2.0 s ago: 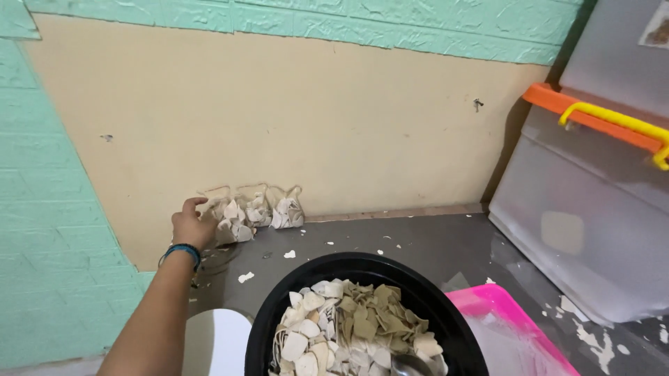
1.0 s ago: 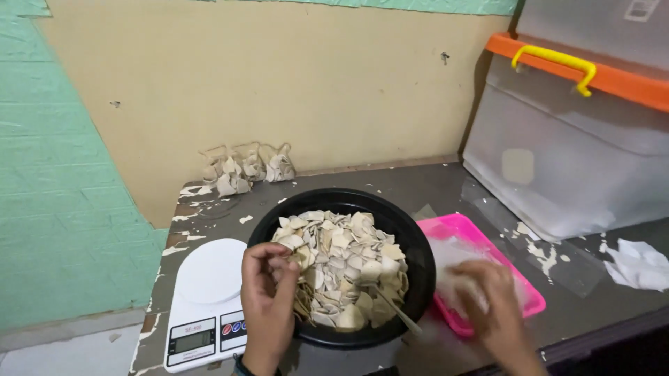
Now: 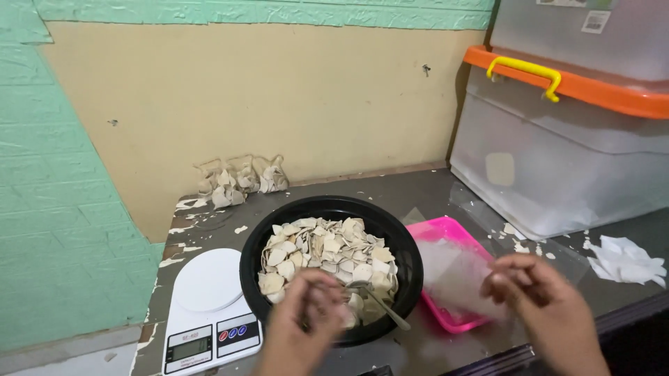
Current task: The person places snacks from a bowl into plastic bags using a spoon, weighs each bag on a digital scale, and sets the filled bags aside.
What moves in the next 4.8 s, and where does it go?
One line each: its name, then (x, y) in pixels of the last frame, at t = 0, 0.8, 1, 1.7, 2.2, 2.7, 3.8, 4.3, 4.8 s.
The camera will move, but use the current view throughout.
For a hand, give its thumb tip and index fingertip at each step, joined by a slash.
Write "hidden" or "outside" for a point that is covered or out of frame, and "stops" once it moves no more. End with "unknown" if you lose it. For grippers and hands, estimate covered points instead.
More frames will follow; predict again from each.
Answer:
metal spoon: (380, 303) (380, 303) (380, 303) (362, 292) (403, 311) (377, 339) hidden hidden (395, 336)
clear plastic bag: (462, 284) (346, 344) (328, 336) (312, 325) (310, 324) (319, 327) (351, 363) (373, 361) (352, 352)
left hand: (347, 313)/(342, 290) outside/(318, 363) outside (286, 347)/(285, 326) (310, 332)/(311, 317) (328, 348)/(319, 323) (339, 373)/(345, 374) outside (326, 303)/(345, 295)
right hand: (495, 284)/(489, 273) (381, 369)/(391, 328) (363, 369)/(376, 324) (397, 307)/(383, 289) (473, 348)/(464, 350) outside/(434, 367) unknown

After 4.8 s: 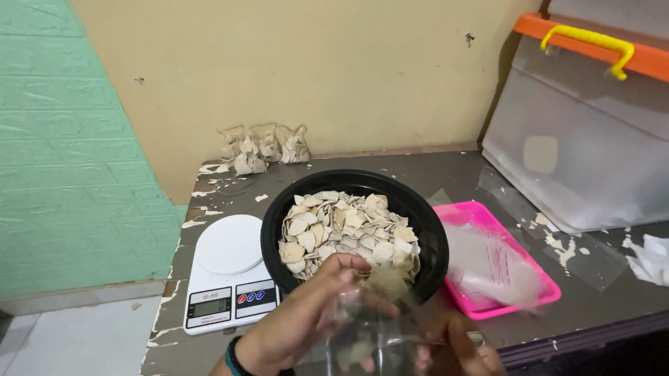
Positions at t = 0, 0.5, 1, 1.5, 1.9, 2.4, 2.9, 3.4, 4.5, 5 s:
metal spoon: (420, 319) (415, 300) (384, 317) (392, 273) (372, 268) (367, 263) (438, 233) (401, 248) (386, 259) (374, 281)
clear plastic bag: (371, 329) (387, 290) (363, 288) (368, 280) (349, 248) (336, 231) (287, 215) (295, 216) (289, 217) (288, 220)
left hand: (350, 279)/(368, 272) (312, 330)/(373, 256) (364, 280)/(317, 207) (362, 272)/(336, 216) (325, 211)/(331, 211) (294, 213)/(308, 202) (236, 210)/(267, 202) (242, 214)/(270, 197) (244, 216)/(264, 202) (243, 216)/(261, 201)
right hand: (457, 323)/(436, 340) (468, 318)/(443, 319) (430, 372)/(409, 356) (435, 286)/(416, 291) (408, 281)/(386, 281) (397, 279)/(382, 274) (452, 230)/(447, 238) (417, 237)/(412, 256) (394, 247)/(390, 264) (384, 274)/(375, 291)

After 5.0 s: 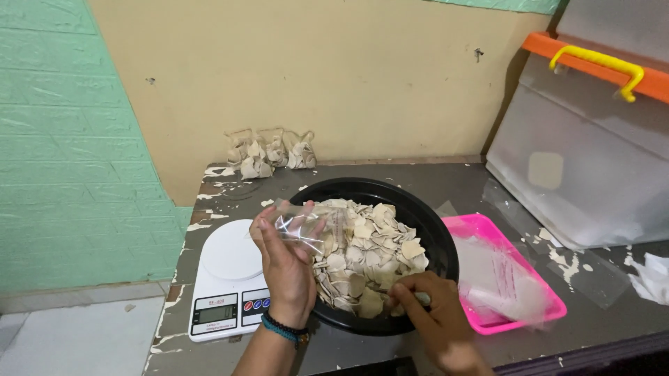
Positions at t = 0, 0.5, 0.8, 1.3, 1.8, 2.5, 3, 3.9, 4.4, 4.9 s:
metal spoon: (389, 294) (374, 304) (368, 302) (411, 281) (413, 235) (387, 224) (348, 252) (349, 202) (378, 233) (380, 215)
clear plastic bag: (303, 229) (307, 227) (311, 227) (310, 226) (337, 227) (294, 219) (288, 218) (297, 217) (313, 212) (303, 212)
left hand: (260, 224)/(276, 209) (263, 225)/(275, 210) (262, 226)/(275, 212) (269, 221)/(279, 210) (306, 217)/(322, 207) (245, 230)/(278, 212) (240, 228)/(272, 213) (256, 225)/(275, 211) (267, 214)/(291, 210) (257, 219)/(288, 206)
right hand: (398, 287)/(388, 303) (394, 306)/(382, 307) (390, 302)/(376, 304) (456, 271)/(431, 281) (460, 213)/(432, 228) (413, 233)/(400, 229) (372, 272)/(363, 263) (368, 204)/(357, 196) (404, 242)/(389, 238) (396, 214)/(383, 208)

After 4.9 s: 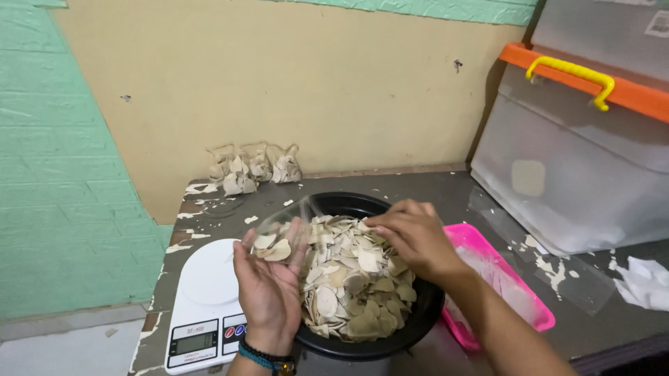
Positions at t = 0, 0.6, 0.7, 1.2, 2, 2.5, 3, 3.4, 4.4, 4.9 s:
metal spoon: (364, 232) (366, 267) (377, 265) (418, 239) (415, 274) (383, 276) (385, 285) (389, 281) (365, 300) (353, 310)
left hand: (234, 243)/(267, 228) (242, 239)/(268, 230) (243, 239)/(267, 230) (242, 240)/(269, 228) (274, 245)/(267, 231) (277, 245)/(268, 230) stops
right hand: (380, 231)/(367, 223) (395, 278)/(381, 271) (410, 274)/(392, 270) (450, 249)/(433, 256) (453, 275)/(434, 281) (409, 266)/(393, 281) (392, 286)/(390, 282) (409, 288)/(399, 283) (394, 309)/(384, 304) (376, 319)/(372, 316)

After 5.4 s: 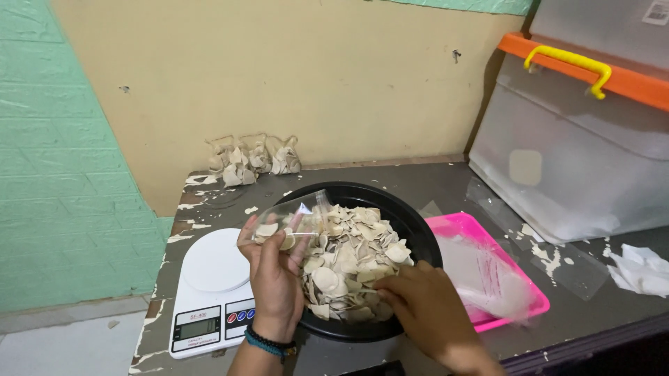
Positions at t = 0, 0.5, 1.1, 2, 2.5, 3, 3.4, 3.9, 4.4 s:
metal spoon: (366, 290) (394, 261) (354, 221) (403, 254) (398, 272) (398, 284) (394, 300) (393, 301) (386, 291)
clear plastic bag: (289, 221) (306, 222) (332, 228) (301, 226) stops
left hand: (280, 233)/(259, 220) (290, 228)/(278, 215) (305, 223)/(326, 218) (307, 257)/(296, 215) (299, 249)/(279, 223) (298, 248)/(276, 220) stops
right hand: (381, 292)/(376, 288) (421, 264)/(414, 260) (387, 228)/(384, 224) (429, 258)/(416, 260) (431, 260)/(418, 270) (419, 278)/(407, 292) (416, 295)/(401, 300) (421, 291)/(405, 306) (406, 284)/(395, 289)

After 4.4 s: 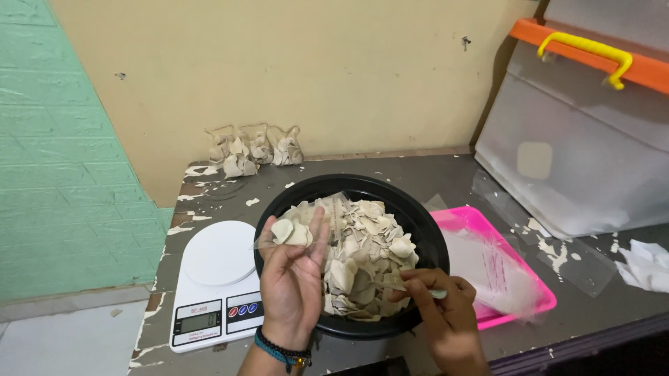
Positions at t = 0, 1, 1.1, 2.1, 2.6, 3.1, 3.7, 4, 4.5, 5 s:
metal spoon: (392, 288) (378, 303) (372, 303) (413, 282) (376, 226) (386, 203) (418, 206) (403, 214) (419, 235) (398, 266)
clear plastic bag: (301, 223) (302, 224) (302, 224) (306, 228) (333, 225) (358, 205) (371, 232) (377, 235) (304, 204) (306, 201)
left hand: (303, 247)/(276, 217) (304, 249)/(274, 217) (304, 250)/(274, 219) (305, 246)/(274, 213) (320, 264)/(301, 211) (342, 235)/(337, 227) (349, 237)/(372, 232) (347, 233)/(364, 235) (298, 221)/(301, 206) (315, 229)/(296, 213)
right hand: (413, 282)/(401, 287) (386, 303)/(381, 308) (378, 310)/(381, 307) (445, 273)/(431, 285) (402, 207)/(390, 225) (401, 180)/(404, 200) (438, 168)/(439, 199) (433, 186)/(429, 209) (458, 222)/(451, 229) (420, 248)/(407, 264)

